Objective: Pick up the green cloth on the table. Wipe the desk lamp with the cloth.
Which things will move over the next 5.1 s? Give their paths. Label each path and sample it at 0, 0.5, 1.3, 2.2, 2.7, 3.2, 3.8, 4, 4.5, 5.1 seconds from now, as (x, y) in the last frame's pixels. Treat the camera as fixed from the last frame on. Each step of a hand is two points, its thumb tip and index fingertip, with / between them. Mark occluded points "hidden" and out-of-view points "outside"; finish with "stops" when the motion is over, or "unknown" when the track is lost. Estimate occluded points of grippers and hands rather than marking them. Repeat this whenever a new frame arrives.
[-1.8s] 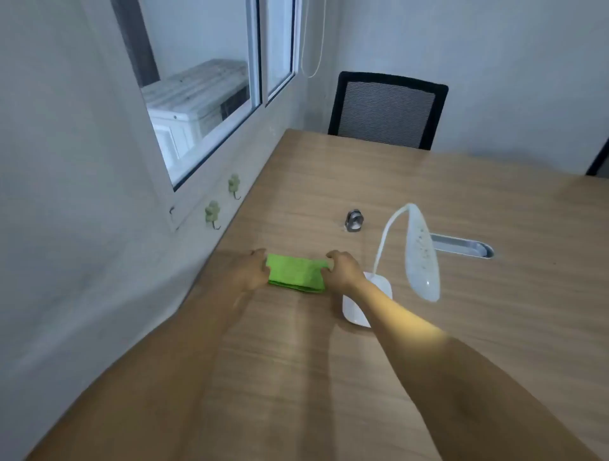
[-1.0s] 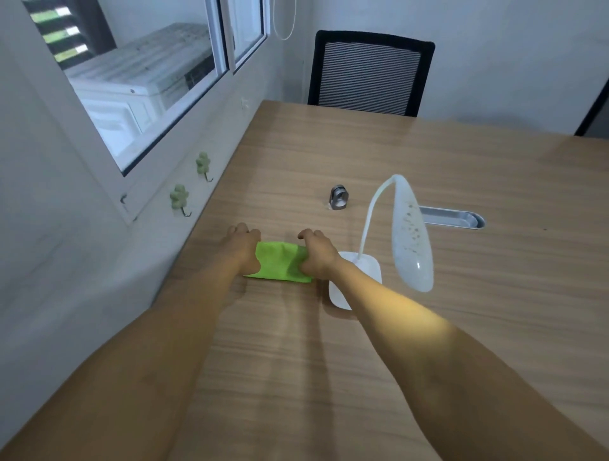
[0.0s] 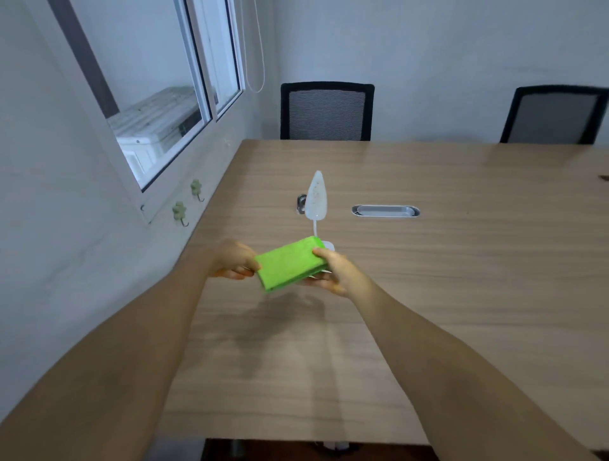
green cloth: (291, 263) (321, 262) (323, 183) (317, 205) (320, 187) (330, 183) (329, 181) (314, 204) (315, 183) (328, 184)
left hand: (259, 268)/(261, 264) (280, 264)/(278, 265) (298, 151)/(321, 172) stops
right hand: (308, 252)/(309, 252) (328, 259)/(321, 251) (358, 190)/(332, 175) (354, 216)/(328, 202) (356, 193)/(329, 182) (370, 192)/(344, 174) (365, 200)/(341, 177) (349, 220)/(324, 203) (347, 190)/(324, 182) (360, 203)/(338, 183)

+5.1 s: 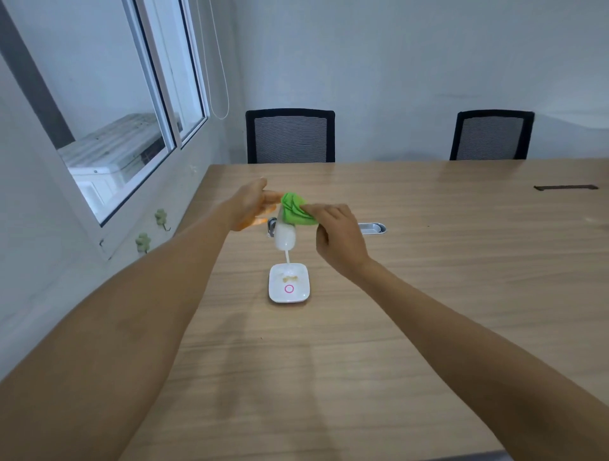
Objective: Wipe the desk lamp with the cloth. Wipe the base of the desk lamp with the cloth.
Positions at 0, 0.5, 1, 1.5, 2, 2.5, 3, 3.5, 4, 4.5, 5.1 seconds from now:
green cloth: (296, 210) (315, 263) (292, 274) (295, 271) (270, 272) (267, 277) (281, 279) (286, 284) (300, 273) (310, 278) (246, 265)
left hand: (266, 180)/(288, 198) (261, 187)/(279, 199) (214, 335)/(206, 318) (213, 336)/(206, 318) (212, 335)/(205, 319) (212, 336)/(205, 319) stops
right hand: (328, 227)/(305, 208) (339, 275)/(324, 259) (309, 283)/(298, 271) (313, 280)/(298, 265) (282, 276)/(279, 271) (279, 282)/(275, 277) (297, 291)/(285, 279) (303, 299)/(290, 284) (311, 281)/(302, 271) (321, 287)/(314, 276) (259, 272)/(259, 268)

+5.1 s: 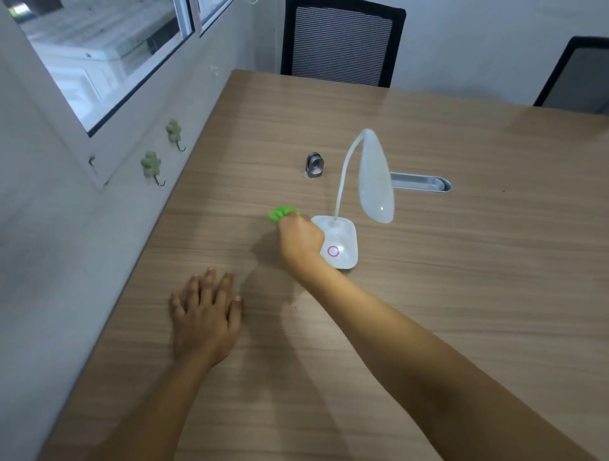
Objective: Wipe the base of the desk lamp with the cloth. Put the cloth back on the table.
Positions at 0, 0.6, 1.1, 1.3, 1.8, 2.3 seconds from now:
green cloth: (283, 215) (303, 208) (255, 219) (262, 222) stops
right hand: (300, 228)/(298, 221) (311, 220)/(306, 217) (260, 226)/(248, 213) (259, 238)/(245, 223) (315, 257)/(328, 236) (327, 260)/(347, 237)

